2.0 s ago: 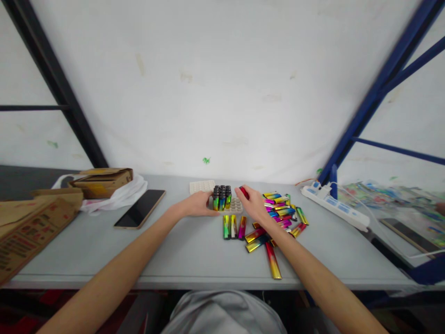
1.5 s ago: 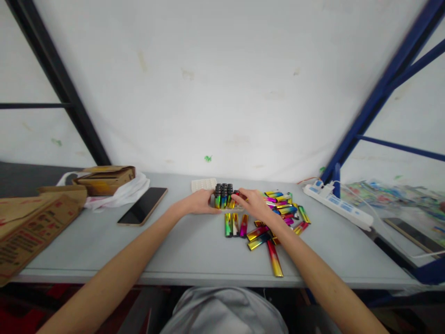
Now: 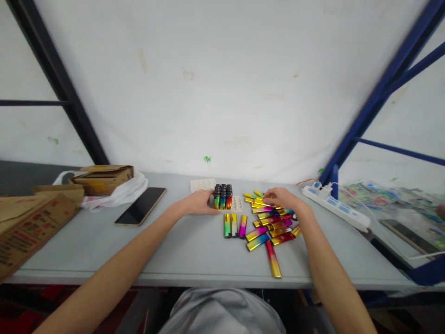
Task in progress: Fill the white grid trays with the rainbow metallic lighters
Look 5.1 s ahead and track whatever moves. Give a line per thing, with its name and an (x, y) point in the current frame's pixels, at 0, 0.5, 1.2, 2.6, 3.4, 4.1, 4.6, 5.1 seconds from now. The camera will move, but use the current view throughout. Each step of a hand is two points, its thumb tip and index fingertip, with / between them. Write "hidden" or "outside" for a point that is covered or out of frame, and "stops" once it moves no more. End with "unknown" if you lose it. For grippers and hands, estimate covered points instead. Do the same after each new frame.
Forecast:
magenta-gold metallic lighter: (260, 195) (256, 186) (247, 189) (237, 195) stops
right hand: (264, 201)/(265, 202) (253, 186)/(252, 184) (239, 185)/(245, 197) (237, 195)/(236, 196) (249, 190)/(247, 186) (260, 192)/(258, 189) (260, 177)/(258, 184) (249, 181)/(251, 192)

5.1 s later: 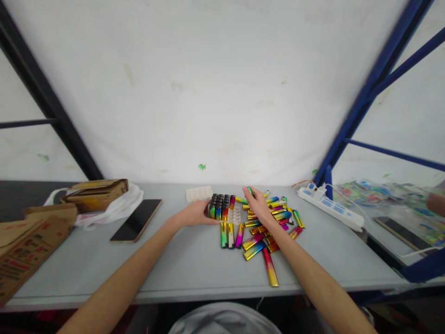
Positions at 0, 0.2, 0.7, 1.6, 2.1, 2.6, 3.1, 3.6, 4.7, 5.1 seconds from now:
green-gold metallic lighter: (251, 192) (251, 195) (247, 194) (238, 203) (232, 203) stops
silver-gold metallic lighter: hidden hidden hidden (265, 196) (265, 196) (265, 194) (256, 187) (245, 192) (244, 199) (240, 195)
right hand: (244, 189)/(247, 198) (244, 192)/(251, 202) (240, 191)/(244, 201) (235, 199)/(241, 205) (231, 210)/(238, 211) (262, 190)/(267, 186) (255, 190)/(252, 184) (240, 190)/(244, 199) (239, 198)/(246, 206) (236, 195)/(240, 203)

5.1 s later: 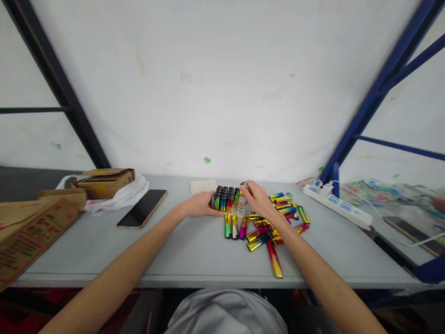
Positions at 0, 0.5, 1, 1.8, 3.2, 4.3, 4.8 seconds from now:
silver-gold metallic lighter: (245, 186) (236, 197) (236, 200) (230, 196) (238, 199) (238, 199) hidden
silver-gold metallic lighter: (235, 226) (235, 226) (235, 226) (234, 224) (244, 199) (246, 192) (240, 200)
right hand: (240, 187)/(244, 195) (237, 198)/(241, 204) (247, 194)/(251, 199) (235, 238)/(231, 231) (242, 187)/(247, 201) (247, 180)/(242, 196) (236, 193)/(240, 196)

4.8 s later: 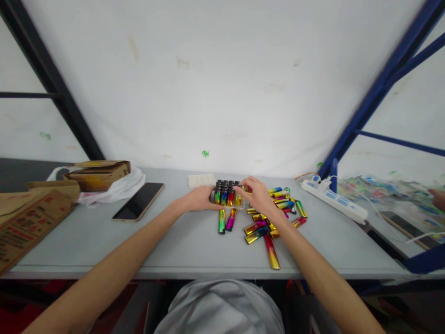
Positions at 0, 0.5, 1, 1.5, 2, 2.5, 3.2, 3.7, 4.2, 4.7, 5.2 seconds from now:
magenta-gold metallic lighter: (231, 220) (231, 220) (231, 220) (230, 220) (234, 188) (240, 191) (244, 191) (238, 195) stops
right hand: (234, 187)/(238, 190) (236, 195)/(241, 196) (234, 201)/(242, 204) (231, 224)/(229, 222) (234, 191)/(229, 190) (239, 179)/(239, 196) (243, 176)/(238, 194) (233, 190)/(237, 192) (233, 194)/(240, 193) (233, 198)/(238, 193) (251, 226)/(247, 216)

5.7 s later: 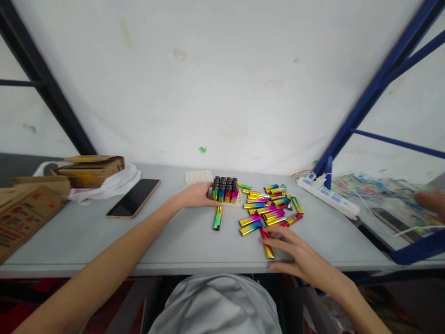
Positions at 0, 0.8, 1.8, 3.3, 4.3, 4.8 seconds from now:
red-gold metallic lighter: (268, 244) (250, 179) (250, 188) (235, 189) stops
green-gold metallic lighter: (218, 218) (218, 218) (218, 218) (218, 218) (240, 198) (251, 189)
right hand: (273, 269)/(261, 244) (252, 179)/(246, 176) (243, 185)/(249, 195) (235, 196)/(231, 194) unknown

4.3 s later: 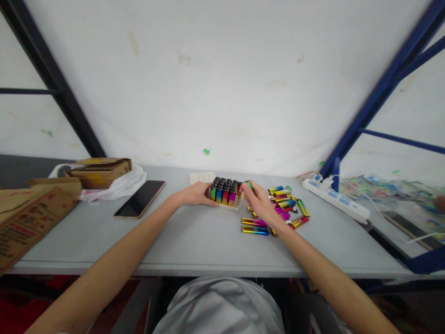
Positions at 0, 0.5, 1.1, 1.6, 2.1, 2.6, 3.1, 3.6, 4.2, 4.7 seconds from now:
green-gold metallic lighter: (243, 200) (254, 190) (245, 192) (240, 192) stops
green-gold metallic lighter: (247, 187) (247, 187) (247, 187) (247, 187) (247, 187) (249, 187) (252, 175) (254, 180) (256, 186) (260, 185)

